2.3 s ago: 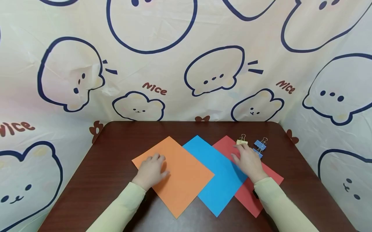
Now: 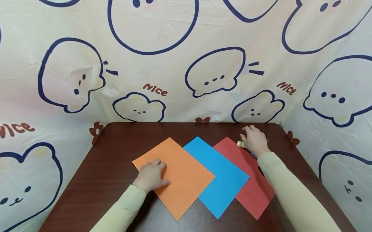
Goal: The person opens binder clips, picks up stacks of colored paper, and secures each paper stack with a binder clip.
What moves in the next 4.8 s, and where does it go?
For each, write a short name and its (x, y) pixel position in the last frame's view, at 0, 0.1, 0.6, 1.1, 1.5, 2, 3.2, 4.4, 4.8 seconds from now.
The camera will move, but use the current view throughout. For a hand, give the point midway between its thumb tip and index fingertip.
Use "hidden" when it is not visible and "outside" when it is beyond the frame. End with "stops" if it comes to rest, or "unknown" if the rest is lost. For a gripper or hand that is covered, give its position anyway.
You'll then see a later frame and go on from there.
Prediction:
right hand: (239, 133) (239, 133) (238, 134) (238, 136) (238, 137) (239, 137) (238, 145) (235, 148) (236, 145)

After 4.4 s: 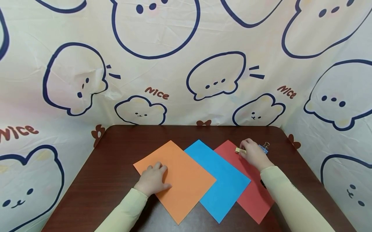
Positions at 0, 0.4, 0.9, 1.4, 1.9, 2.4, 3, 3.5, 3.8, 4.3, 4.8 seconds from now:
yellow binder clip: (239, 151) (240, 151) (240, 152) (240, 152) (240, 152) (239, 150) (234, 155) (233, 156) (234, 157) stops
left hand: (165, 178) (165, 178) (165, 178) (165, 178) (165, 178) (165, 177) (163, 173) (156, 168) (146, 165) (138, 162) (138, 165)
right hand: (236, 151) (237, 148) (237, 150) (237, 151) (237, 151) (236, 150) (231, 154) stops

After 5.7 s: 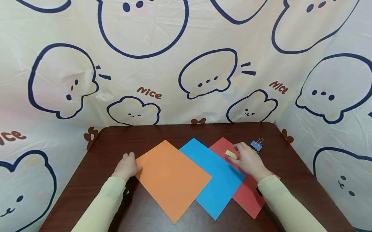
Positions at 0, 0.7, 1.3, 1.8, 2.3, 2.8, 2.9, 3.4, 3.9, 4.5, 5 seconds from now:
orange paper stack: (170, 175) (170, 173) (169, 172) (170, 173) (172, 179) (176, 182) (176, 182) (180, 183) (182, 183) stops
yellow binder clip: (231, 154) (231, 154) (232, 154) (232, 154) (232, 154) (230, 153) (229, 153) (224, 148) (213, 147) (201, 151) (198, 149)
left hand: (134, 163) (134, 160) (135, 155) (137, 155) (144, 154) (153, 153) (154, 153) (159, 152) (161, 152) stops
right hand: (227, 153) (228, 153) (228, 153) (228, 153) (228, 153) (227, 152) (226, 152) (221, 147) (209, 148) (197, 150) (194, 149)

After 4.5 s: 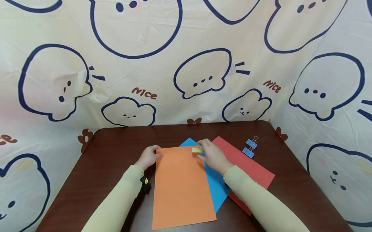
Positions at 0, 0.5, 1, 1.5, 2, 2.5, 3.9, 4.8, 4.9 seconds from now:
yellow binder clip: (197, 150) (195, 149) (192, 147) (187, 146) (185, 146) (184, 147) (183, 150) stops
right hand: (194, 150) (191, 149) (187, 146) (184, 144) (182, 143) (180, 143) (179, 146) stops

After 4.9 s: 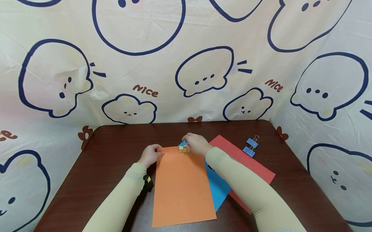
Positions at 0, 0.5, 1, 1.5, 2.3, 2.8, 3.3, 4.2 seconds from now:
left hand: (160, 152) (160, 152) (160, 152) (160, 152) (159, 153) (160, 153) (160, 153) (166, 158)
right hand: (180, 145) (180, 145) (179, 144) (182, 142) (199, 165) (206, 175) (209, 181) (209, 182)

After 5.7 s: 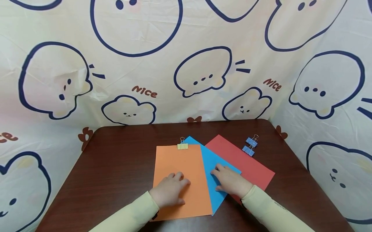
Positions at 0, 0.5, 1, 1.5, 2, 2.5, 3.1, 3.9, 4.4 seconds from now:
orange paper stack: (180, 179) (177, 175) (174, 174) (170, 171) (165, 168) (161, 166) (155, 165) (147, 164) (144, 163)
yellow binder clip: (183, 146) (181, 144) (178, 142) (174, 141) (169, 139) (166, 138) (161, 137) (153, 136) (151, 136)
left hand: (184, 194) (181, 190) (178, 187) (172, 184) (166, 181) (162, 180) (155, 178) (147, 177) (142, 176)

